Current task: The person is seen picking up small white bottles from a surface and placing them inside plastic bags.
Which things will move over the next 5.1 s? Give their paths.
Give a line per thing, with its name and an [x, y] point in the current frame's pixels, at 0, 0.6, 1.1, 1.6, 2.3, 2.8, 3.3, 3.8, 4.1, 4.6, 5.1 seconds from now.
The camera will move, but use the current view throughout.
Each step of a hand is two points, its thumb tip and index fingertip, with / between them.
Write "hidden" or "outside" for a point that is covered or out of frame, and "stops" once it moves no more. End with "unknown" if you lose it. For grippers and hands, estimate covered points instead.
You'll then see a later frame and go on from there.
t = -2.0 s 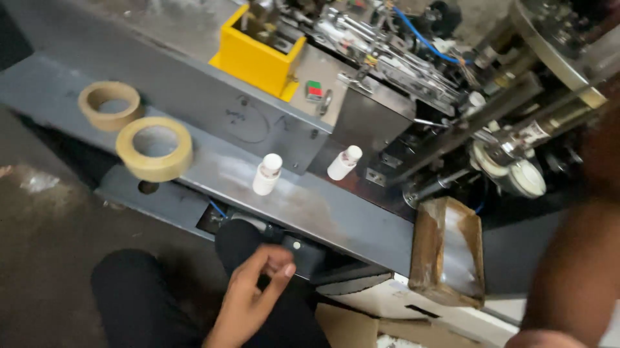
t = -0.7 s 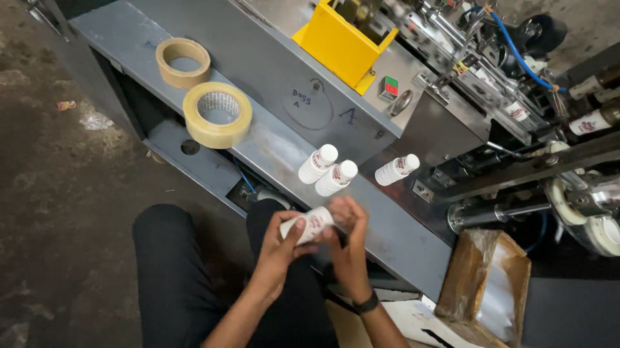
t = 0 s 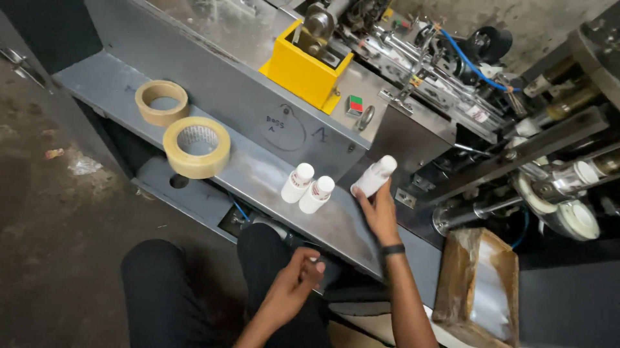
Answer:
white paper cup stack: [373, 178] [335, 233] [332, 206] stops
short white paper cup stack: hidden hidden [292, 247] [326, 252] [301, 249] [284, 255] [278, 256] stops
short white paper cup stack: hidden hidden hidden hidden hidden [379, 207] [349, 220] stops
left hand: [322, 270]/[318, 260] [302, 242]/[316, 252] [290, 247]/[290, 240] [316, 251]/[323, 240] [295, 246]/[302, 246] [277, 251]/[284, 253] [273, 253]/[278, 255] stops
right hand: [360, 188]/[379, 171] [323, 253]/[341, 216] [325, 223]/[339, 202] [327, 254]/[336, 228] [319, 214]/[346, 176] [356, 212]/[387, 192] [340, 226]/[355, 203] [341, 203]/[358, 187] [334, 209]/[346, 196] [365, 207]/[382, 196] [343, 224]/[359, 212]

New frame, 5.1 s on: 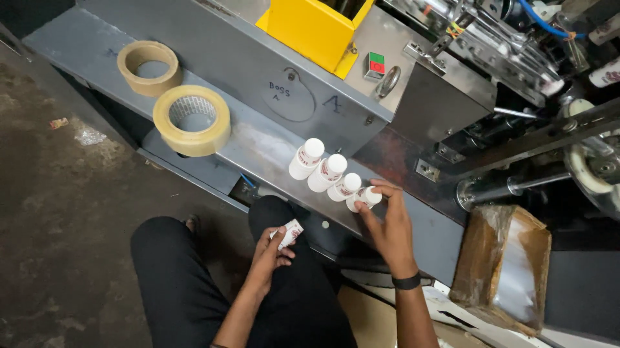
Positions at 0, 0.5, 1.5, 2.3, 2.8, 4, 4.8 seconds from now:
short white paper cup stack: [364, 198] [365, 198] [370, 197] [365, 198] [386, 185] [395, 180] [399, 170]
left hand: [281, 230]/[286, 232] [280, 229]/[287, 234] [281, 229]/[287, 233] [280, 230]/[294, 232] [281, 231]/[290, 234] [297, 241]/[312, 241] [295, 235]/[305, 238]
right hand: [358, 205]/[376, 191] [353, 187]/[376, 162] [379, 201]/[400, 188] [371, 208]/[408, 196] [373, 190]/[397, 171] [390, 180]/[416, 162] [506, 238]/[513, 241]

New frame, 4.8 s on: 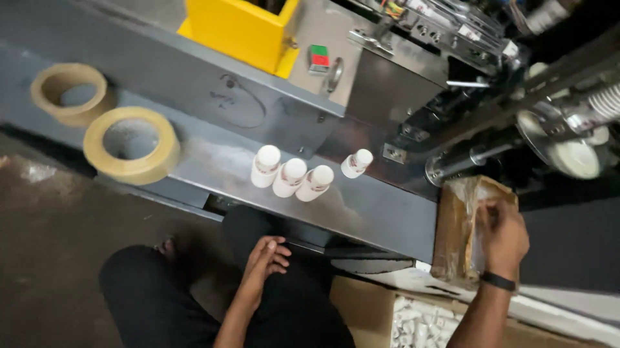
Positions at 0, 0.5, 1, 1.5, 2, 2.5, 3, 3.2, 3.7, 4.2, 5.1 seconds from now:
white paper cup stack: [314, 183] [314, 183] [314, 183] [314, 183] [314, 183] [314, 183] [314, 183] [314, 183] [314, 183] [314, 222] [212, 253]
clear plastic bag: hidden [462, 202] [295, 248] [302, 275] [288, 260] [260, 277] [266, 271] [259, 250] [295, 149] [331, 212] [222, 258]
left hand: [271, 242]/[283, 241] [286, 248]/[284, 241] [283, 258]/[274, 261] [272, 267]/[265, 230] [272, 265]/[280, 267] [285, 276]/[282, 286] [261, 263]/[257, 267] [285, 270]/[292, 282] [323, 205]/[330, 188] [296, 239]/[289, 227] [252, 313]/[252, 306]
right hand: [479, 206]/[486, 208] [476, 212]/[479, 208] [317, 240]/[308, 232] [317, 252]/[312, 256] [323, 246]/[322, 249] [282, 297]/[299, 282] [286, 301]/[277, 300] [293, 285]/[292, 284] [346, 171]/[341, 160] [312, 261]/[319, 253] [521, 215]/[511, 206]

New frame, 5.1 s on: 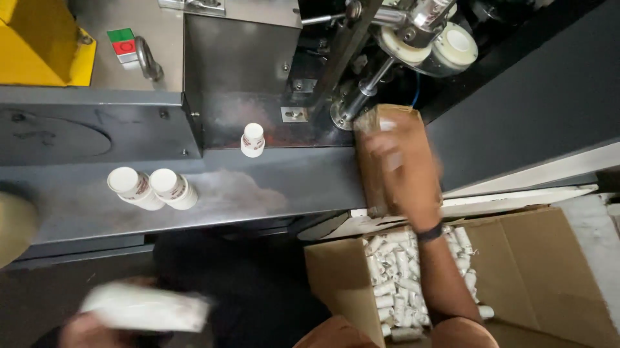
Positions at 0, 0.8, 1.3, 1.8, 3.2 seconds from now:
white paper cup stack: [173, 189] [173, 189] [173, 189] [173, 189] [175, 202]
clear plastic bag: hidden [330, 169] [212, 267] [194, 283] [167, 209]
left hand: [216, 344]/[215, 336] [233, 285]/[218, 266] [203, 299]/[204, 286] [215, 297]/[211, 296] [178, 252]/[176, 228]
right hand: [383, 141]/[374, 136] [362, 156]/[344, 152] [243, 230]/[244, 230] [218, 289]/[221, 267] [200, 221]/[193, 211]

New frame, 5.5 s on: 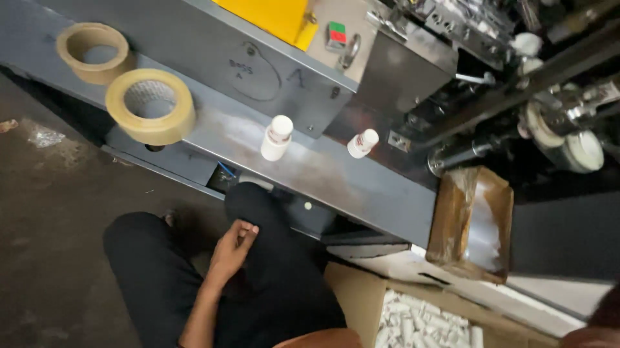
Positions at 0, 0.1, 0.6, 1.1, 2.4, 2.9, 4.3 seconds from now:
short white paper cup stack: [362, 143] [362, 143] [362, 143] [364, 141] [246, 211] [275, 207] [374, 130]
white paper cup stack: hidden hidden [338, 152] [384, 122] [279, 155] [288, 144] [288, 144]
left hand: [256, 229]/[252, 230] [257, 230]/[252, 231] [258, 236]/[251, 234] [260, 237]/[254, 236] [254, 211]/[256, 206] [264, 205]/[276, 182] [268, 219]/[273, 221]
right hand: [555, 189]/[578, 150] [526, 179]/[553, 133] [327, 166]/[342, 141] [363, 138]/[384, 118] [288, 160]/[305, 124] [292, 207]/[295, 187] [483, 183]/[489, 192]

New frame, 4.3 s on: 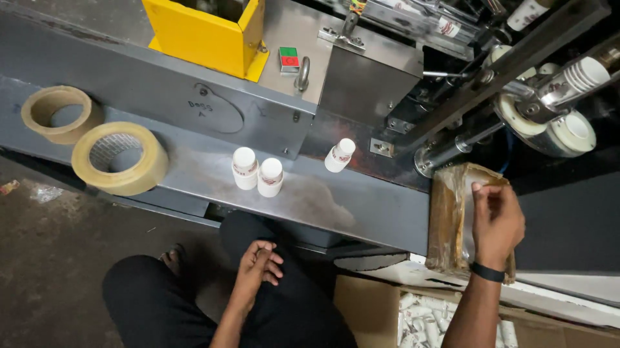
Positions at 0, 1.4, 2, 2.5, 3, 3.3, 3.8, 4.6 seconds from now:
white paper cup stack: [270, 177] [270, 177] [270, 177] [270, 177] [270, 177] [270, 177] [270, 177] [300, 250]
clear plastic bag: hidden [480, 198] [297, 269] [287, 266] [264, 256] [255, 280] [261, 145] [300, 250]
left hand: [267, 246]/[274, 248] [267, 246]/[275, 247] [289, 258]/[288, 262] [258, 258]/[267, 271] [269, 270]/[262, 268] [279, 284]/[287, 280] [252, 206]/[251, 186] [268, 253]/[255, 247]
right hand: [477, 185]/[485, 193] [494, 189]/[497, 190] [303, 250]/[307, 244] [301, 252]/[308, 242] [291, 283]/[294, 286] [285, 288]/[289, 281] [285, 169]/[287, 158] [236, 314]/[245, 297]

